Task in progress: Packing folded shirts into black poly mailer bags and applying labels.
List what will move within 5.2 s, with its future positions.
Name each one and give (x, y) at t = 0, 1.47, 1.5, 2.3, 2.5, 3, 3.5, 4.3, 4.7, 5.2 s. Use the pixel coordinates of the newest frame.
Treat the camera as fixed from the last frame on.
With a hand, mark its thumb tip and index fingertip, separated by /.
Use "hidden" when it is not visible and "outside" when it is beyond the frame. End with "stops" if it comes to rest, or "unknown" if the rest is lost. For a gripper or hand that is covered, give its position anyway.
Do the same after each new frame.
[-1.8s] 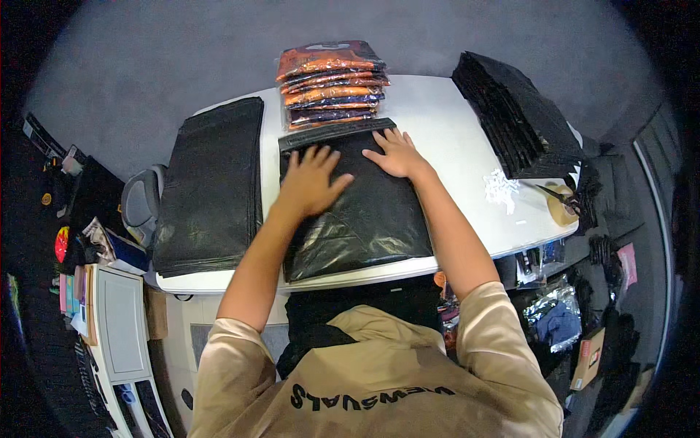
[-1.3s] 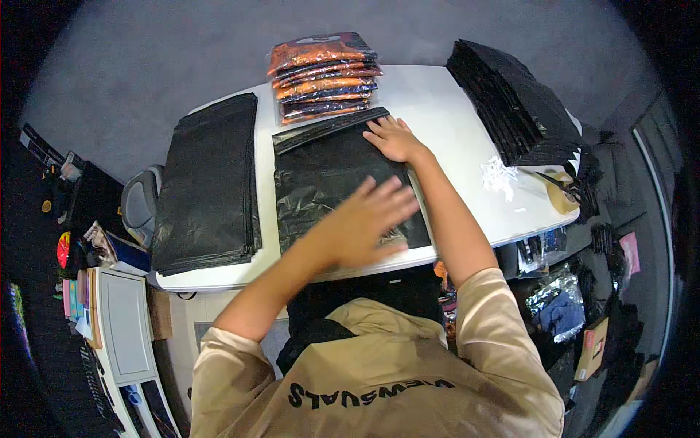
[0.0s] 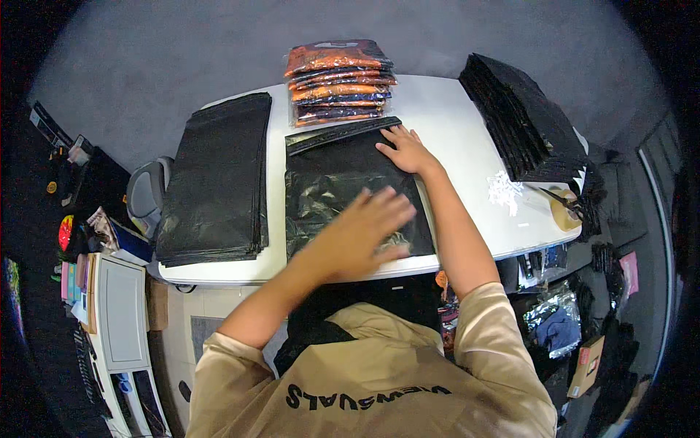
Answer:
left hand: (404, 258)/(411, 210) (368, 232)/(352, 185) (375, 239)/(359, 190) (358, 192)/(344, 160) (353, 179)/(339, 156) (295, 158)/(289, 144) (303, 155)/(301, 135) (283, 162)/(292, 150) (280, 159)/(292, 151) (281, 190)/(276, 181)

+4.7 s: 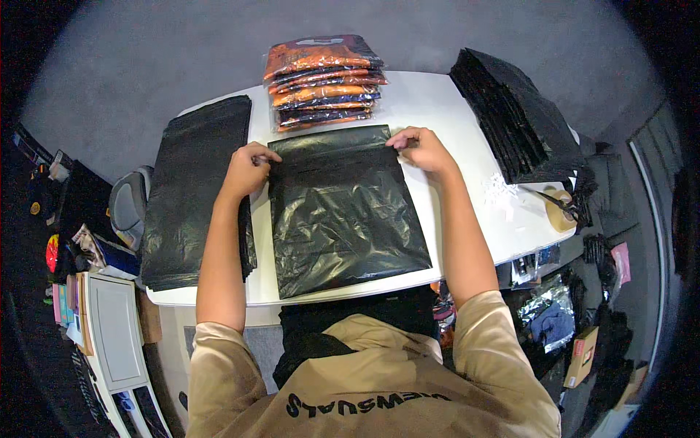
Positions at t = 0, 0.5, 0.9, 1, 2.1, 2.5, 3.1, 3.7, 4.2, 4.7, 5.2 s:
left hand: (262, 167)/(275, 158) (265, 204)/(259, 194) (278, 214)/(272, 196) (282, 219)/(277, 200) (277, 176)/(280, 168) (276, 175)/(279, 168) (271, 177)/(278, 167) (339, 154)/(340, 134) (326, 165)/(318, 135) (261, 157)/(275, 133) (349, 155)/(343, 139)
right hand: (399, 154)/(387, 147) (411, 180)/(414, 186) (405, 188)/(413, 199) (412, 194)/(418, 203) (415, 169)/(407, 157) (411, 167)/(409, 159) (416, 169)/(410, 160) (335, 161)/(343, 129) (368, 154)/(373, 129) (373, 153)/(375, 129) (352, 155)/(356, 128)

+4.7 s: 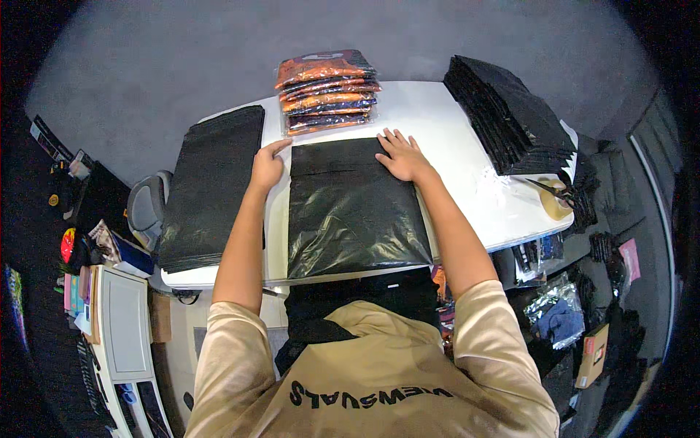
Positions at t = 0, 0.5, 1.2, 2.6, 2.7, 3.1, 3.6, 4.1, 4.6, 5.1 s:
left hand: (277, 158)/(289, 138) (354, 156)/(349, 143) (340, 176)/(315, 143) (412, 278)/(426, 227) (415, 292)/(432, 240) (388, 247)/(396, 203) (386, 234)/(394, 194) (400, 207)/(403, 175) (406, 197)/(406, 174) (330, 216)/(332, 183)
right hand: (376, 155)/(379, 134) (358, 157)/(361, 134) unknown

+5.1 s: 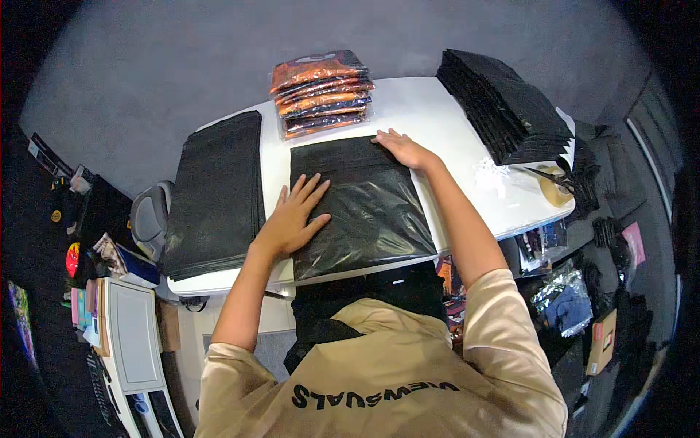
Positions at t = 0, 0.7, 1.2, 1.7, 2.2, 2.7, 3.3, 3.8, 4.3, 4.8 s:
left hand: (328, 217)/(328, 184) (343, 169)/(327, 143) (315, 172)/(292, 147) unknown
right hand: (377, 137)/(370, 140) (345, 162)/(352, 138) (369, 150)/(374, 134) (379, 151)/(386, 132) unknown

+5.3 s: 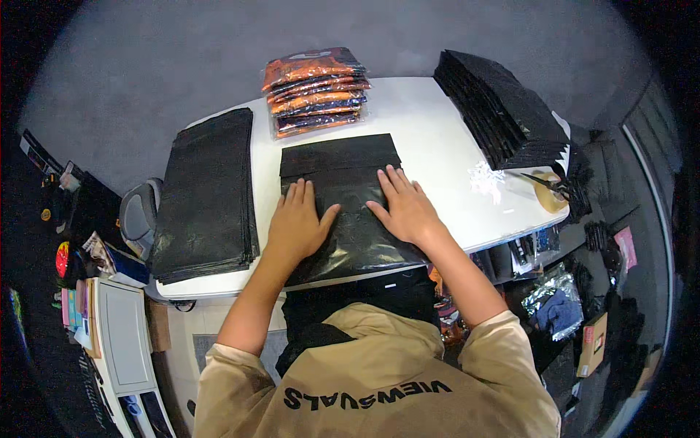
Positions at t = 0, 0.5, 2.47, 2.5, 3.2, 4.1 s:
black poly mailer bag: (347, 206) (350, 209) (347, 211) (348, 211) (348, 211) (349, 225)
left hand: (333, 206)/(303, 181) (334, 155)/(330, 149) (319, 133)/(315, 128) (316, 133)/(311, 128) (268, 159)/(261, 158) (268, 201)/(264, 197)
right hand: (370, 203)/(385, 170) (350, 161)/(352, 141) (357, 129)/(360, 124) (362, 128)/(365, 124) (406, 133)/(408, 130) (418, 168)/(420, 166)

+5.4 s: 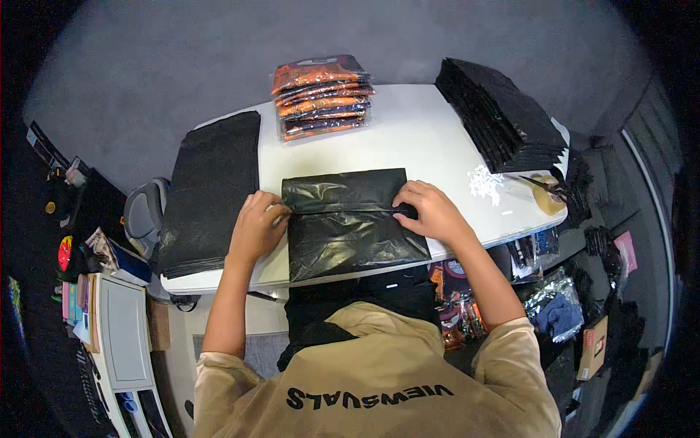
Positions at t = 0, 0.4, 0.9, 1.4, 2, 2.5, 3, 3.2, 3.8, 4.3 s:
black poly mailer bag: (352, 224) (355, 225) (354, 226) (353, 228) (352, 228) (353, 212) (359, 211) (359, 213) (357, 218) (347, 208)
left hand: (285, 219)/(287, 210) (290, 231)/(289, 225) (291, 233)/(291, 226) (338, 168)/(325, 176) (336, 169)/(323, 179) (335, 151)/(320, 164) (300, 157)/(289, 172) (299, 149)/(289, 162) (337, 153)/(318, 168) (301, 154)/(293, 157)
right hand: (400, 216)/(401, 205) (405, 216)/(406, 208) (405, 214)/(405, 208) (404, 219)/(404, 213) (338, 163)/(355, 175) (344, 146)/(357, 155) (363, 147)/(378, 159) (359, 149)/(374, 159) (370, 143)/(388, 160) (377, 141)/(390, 144)

